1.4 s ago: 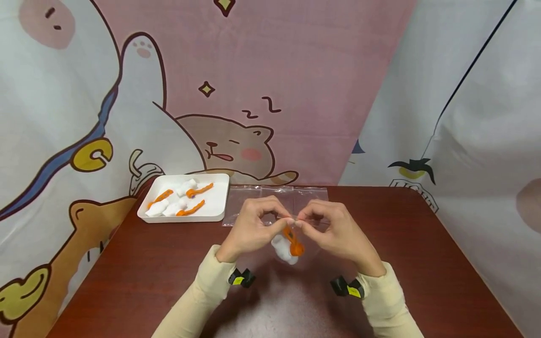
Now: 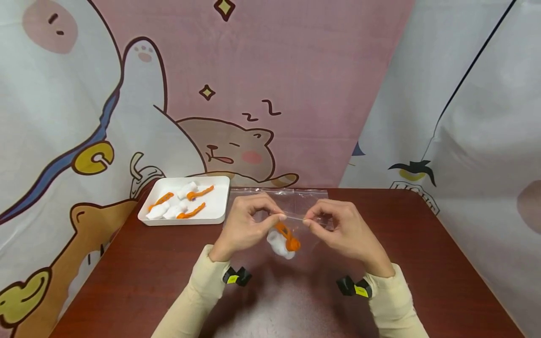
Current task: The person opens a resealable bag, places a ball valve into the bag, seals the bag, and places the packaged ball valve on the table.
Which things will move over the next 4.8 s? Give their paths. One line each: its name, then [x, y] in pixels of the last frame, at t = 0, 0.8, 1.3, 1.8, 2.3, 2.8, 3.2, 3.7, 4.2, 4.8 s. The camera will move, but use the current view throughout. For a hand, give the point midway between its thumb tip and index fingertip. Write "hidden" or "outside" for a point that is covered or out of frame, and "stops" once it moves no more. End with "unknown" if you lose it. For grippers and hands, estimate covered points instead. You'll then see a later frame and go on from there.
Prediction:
left hand: [291, 218] [286, 215] [283, 213] [280, 211] [282, 212] [299, 226] [304, 229] [295, 223] [285, 214] [278, 211]
right hand: [312, 225] [316, 223] [320, 222] [325, 220] [327, 221] [310, 227] [303, 231] [307, 228] [318, 224] [326, 223]

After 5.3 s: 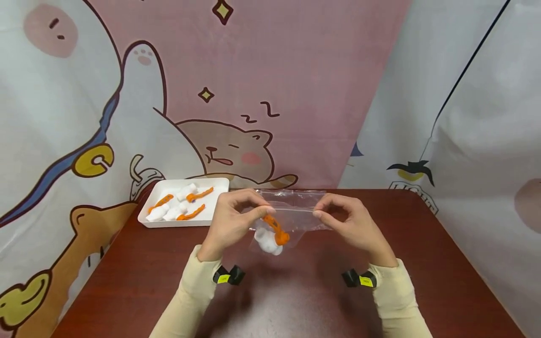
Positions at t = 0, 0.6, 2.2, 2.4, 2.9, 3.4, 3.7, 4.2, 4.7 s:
clear zip bag containing a ball valve: [280, 232] [284, 240] [374, 255] [393, 261] [398, 264] [402, 267] stops
left hand: [277, 210] [284, 214] [223, 218] stops
right hand: [321, 216] [296, 220] [380, 228] [398, 235] unknown

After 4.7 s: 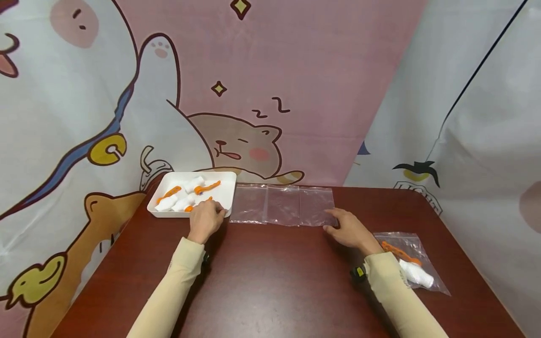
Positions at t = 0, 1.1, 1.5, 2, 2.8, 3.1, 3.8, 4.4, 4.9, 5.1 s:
empty clear zip bag: [317, 206] [321, 220] [321, 223] [323, 223] [320, 225] [320, 225] [322, 225] [327, 219] [318, 219] [314, 220]
right hand: [331, 219] [324, 242] [327, 240] [341, 209] [338, 212] [337, 212] [338, 210] [343, 197] [334, 197] [329, 198]

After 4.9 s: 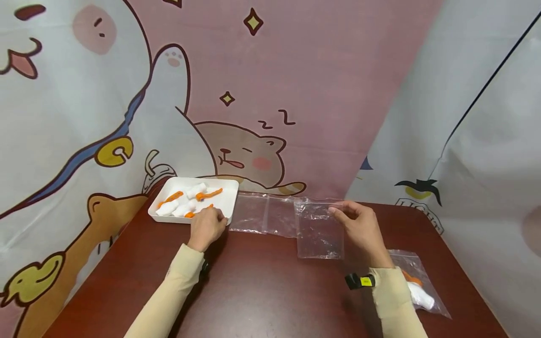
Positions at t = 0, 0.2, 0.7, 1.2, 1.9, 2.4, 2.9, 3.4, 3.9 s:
empty clear zip bag: [320, 230] [316, 231] [301, 243] [298, 257] [294, 249] [279, 234] stops
left hand: [230, 221] [234, 217] [271, 210] [293, 229] [290, 233] [288, 227] [292, 234] stops
right hand: [336, 209] [331, 210] [311, 218] [297, 226] [298, 224] [291, 228] [286, 229] [291, 232] [288, 237]

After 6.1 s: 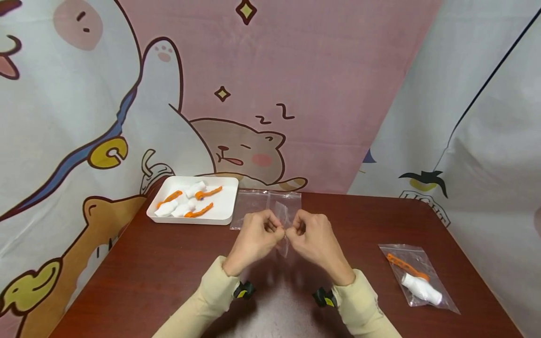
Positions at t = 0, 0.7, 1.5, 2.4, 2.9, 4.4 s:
empty clear zip bag: [283, 231] [286, 233] [287, 229] [289, 233] [288, 220] [311, 233]
left hand: [288, 233] [283, 231] [272, 232] [280, 226] [274, 220] [237, 205]
right hand: [300, 234] [308, 232] [320, 234] [309, 226] [309, 224] [321, 212]

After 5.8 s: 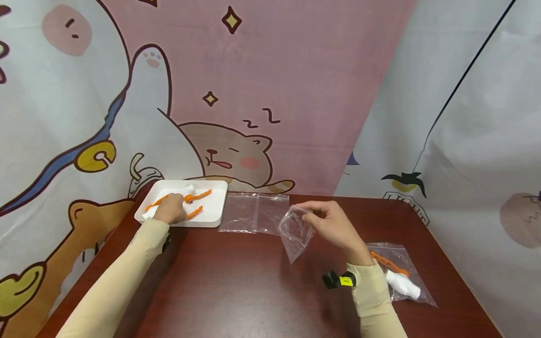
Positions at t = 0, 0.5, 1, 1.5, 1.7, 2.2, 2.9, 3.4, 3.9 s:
empty clear zip bag: [296, 233] [295, 233] [294, 233] [294, 233] [294, 234] [292, 235] [290, 240] [287, 247] [288, 252]
white ball valve with orange handle: [187, 212] [191, 206] [199, 198] [214, 196] [223, 198] [242, 200] [271, 204] [284, 211] [287, 216]
left hand: [187, 214] [194, 208] [202, 197] [220, 196] [230, 197] [251, 200] [279, 205] [292, 213] [295, 221]
right hand: [304, 213] [303, 213] [302, 213] [302, 214] [301, 214] [300, 215] [296, 216] stops

